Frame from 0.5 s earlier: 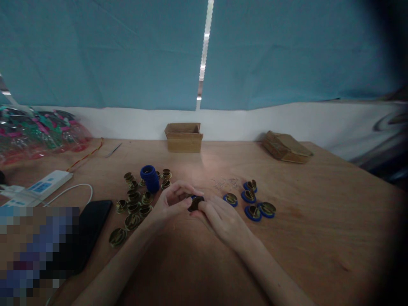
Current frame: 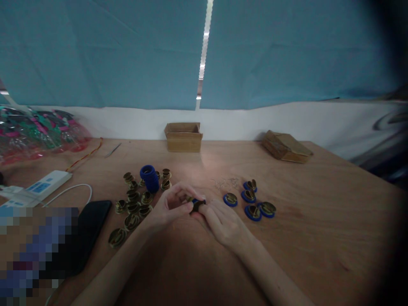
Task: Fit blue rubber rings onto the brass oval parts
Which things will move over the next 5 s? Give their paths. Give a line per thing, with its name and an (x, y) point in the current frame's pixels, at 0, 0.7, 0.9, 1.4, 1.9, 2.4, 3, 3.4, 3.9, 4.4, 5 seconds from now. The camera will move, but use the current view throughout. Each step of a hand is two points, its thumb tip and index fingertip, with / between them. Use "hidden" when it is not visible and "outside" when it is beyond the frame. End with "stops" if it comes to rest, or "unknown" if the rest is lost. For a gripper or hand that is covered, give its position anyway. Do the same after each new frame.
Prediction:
brass oval part with blue rim: (196, 205) (195, 204) (195, 201) (197, 204) (198, 205) (195, 214) (212, 228) (219, 219) hidden hidden hidden
blue rubber ring: (147, 169) (147, 169) (147, 169) (147, 169) (147, 169) (147, 169) (147, 169) (148, 170) (151, 168) (169, 182) (172, 188)
left hand: (193, 205)/(197, 197) (192, 204)/(196, 197) (190, 198)/(193, 191) (195, 198)/(195, 193) (196, 197)/(196, 192) (202, 223)/(205, 204) (203, 223)/(204, 204) (162, 176)/(161, 166) (157, 170)/(150, 162) (172, 185)/(175, 176) (174, 190)/(180, 182)
right hand: (197, 215)/(197, 217) (196, 215)/(196, 217) (195, 213)/(196, 205) (199, 198)/(206, 197) (200, 197)/(202, 194) (210, 193)/(209, 195) (205, 213)/(203, 212) (209, 207)/(214, 209) (212, 198)/(215, 202) (202, 201)/(203, 209) (200, 204)/(201, 211)

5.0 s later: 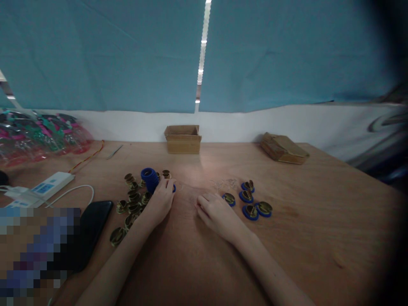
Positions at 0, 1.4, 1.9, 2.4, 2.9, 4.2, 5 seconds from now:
blue rubber ring: (171, 189) (180, 196) (181, 198) (183, 202) (195, 194) (196, 197) (194, 192)
brass oval part: hidden (180, 196) (181, 198) (184, 202) (196, 195) (196, 199) (195, 192)
left hand: (173, 191)/(180, 183) (184, 199)/(185, 190) (184, 204)/(185, 192) (190, 210)/(189, 193) (196, 205)/(200, 192) (195, 194)/(198, 198) (196, 197)/(197, 189)
right hand: (199, 205)/(200, 211) (197, 205)/(199, 210) (197, 205)/(199, 211) (194, 204)/(191, 202) (203, 196)/(198, 194) (203, 194)/(201, 200) (202, 192)/(205, 203)

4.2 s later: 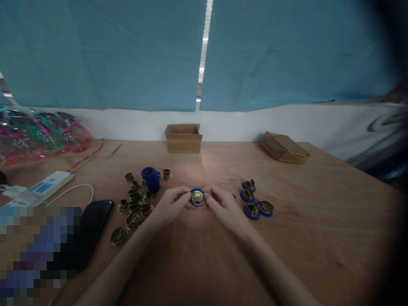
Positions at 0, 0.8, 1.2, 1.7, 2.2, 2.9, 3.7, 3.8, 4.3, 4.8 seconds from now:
left hand: (196, 193)/(200, 198) (197, 196)/(198, 188) (197, 197)/(199, 188) (195, 192)/(200, 189) (200, 201)/(197, 189) (201, 211)/(199, 197) (203, 207)/(198, 194) (204, 207)/(197, 193) (200, 205)/(199, 194) (199, 203)/(198, 195)
right hand: (204, 194)/(202, 199) (204, 191)/(206, 202) (203, 192)/(206, 202) (206, 193)/(203, 197) (204, 202)/(197, 197) (216, 186)/(218, 184) (215, 176)/(220, 178) (214, 179)/(216, 182) (204, 197)/(204, 198) (203, 197)/(203, 197)

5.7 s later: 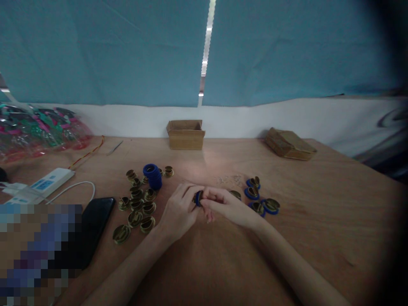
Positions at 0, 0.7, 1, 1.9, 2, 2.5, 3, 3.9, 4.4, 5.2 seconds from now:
blue rubber ring: (198, 198) (199, 197) (202, 198) (199, 198) (200, 199) (194, 195) (201, 197) (204, 199) (218, 193) hidden
brass oval part: (199, 198) (200, 198) (202, 198) (200, 198) (201, 199) (195, 194) (200, 198) (204, 198) (219, 192) hidden
left hand: (201, 202)/(205, 191) (201, 202)/(205, 189) (210, 207)/(210, 191) (209, 210)/(208, 189) (208, 210)/(209, 190) (193, 203)/(199, 187) (207, 205)/(200, 194) (203, 213)/(196, 211) (199, 207)/(197, 209) (191, 196)/(189, 200)
right hand: (202, 201)/(207, 207) (200, 193)/(205, 201) (203, 190)/(203, 198) (204, 194)/(206, 194) (204, 195)/(207, 197) (198, 205)/(201, 206) (205, 189)/(207, 201) (210, 192)/(211, 200) (223, 186)/(224, 191) (223, 193)/(218, 193)

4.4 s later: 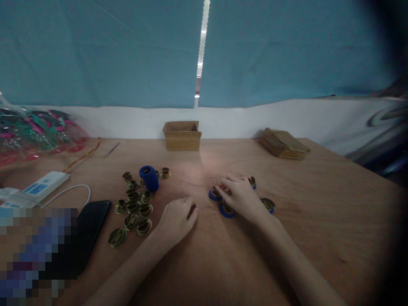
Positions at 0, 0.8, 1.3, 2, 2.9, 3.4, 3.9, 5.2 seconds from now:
blue rubber ring: (215, 194) hidden hidden (227, 196) stops
brass oval part: (215, 192) hidden hidden hidden (227, 195) stops
brass oval part: (145, 210) (145, 210) hidden hidden (206, 217) (203, 212) (201, 212) (192, 201)
left hand: (196, 208)/(195, 210) (188, 197)/(186, 201) (158, 197)/(151, 197) (151, 208)/(159, 201) (207, 209)/(210, 210) (201, 203)/(205, 204) (199, 201)/(202, 204) (188, 194)/(194, 193)
right hand: (219, 187)/(221, 191) (219, 193)/(215, 193) (215, 192)/(213, 193) (226, 181)/(225, 183) (233, 176)/(234, 179) (233, 171)/(233, 174) (231, 176)/(231, 178) (205, 187)/(207, 193)

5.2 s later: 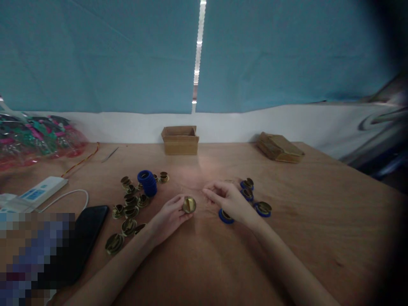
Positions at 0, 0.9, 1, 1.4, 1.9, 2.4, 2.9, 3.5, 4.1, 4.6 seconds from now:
brass oval part: (189, 205) (190, 205) (190, 205) (189, 206) (188, 209) (187, 210) (187, 211) (187, 213) (184, 215) (185, 218)
left hand: (186, 198)/(191, 198) (193, 215)/(189, 201) (193, 215)/(189, 202) (194, 217)/(188, 202) (185, 199)/(187, 202) (187, 202)/(186, 202) (186, 200)/(189, 202) (189, 200)/(190, 205) (191, 219)/(192, 203) (192, 225)/(188, 210)
right hand: (202, 191)/(204, 197) (196, 196)/(197, 207) (196, 197)/(196, 206) (194, 200)/(195, 208) (189, 206)/(197, 213) (187, 210)/(197, 218) (189, 206)/(192, 209) (191, 208)/(196, 205) (197, 208)/(194, 207) (186, 219)/(189, 212)

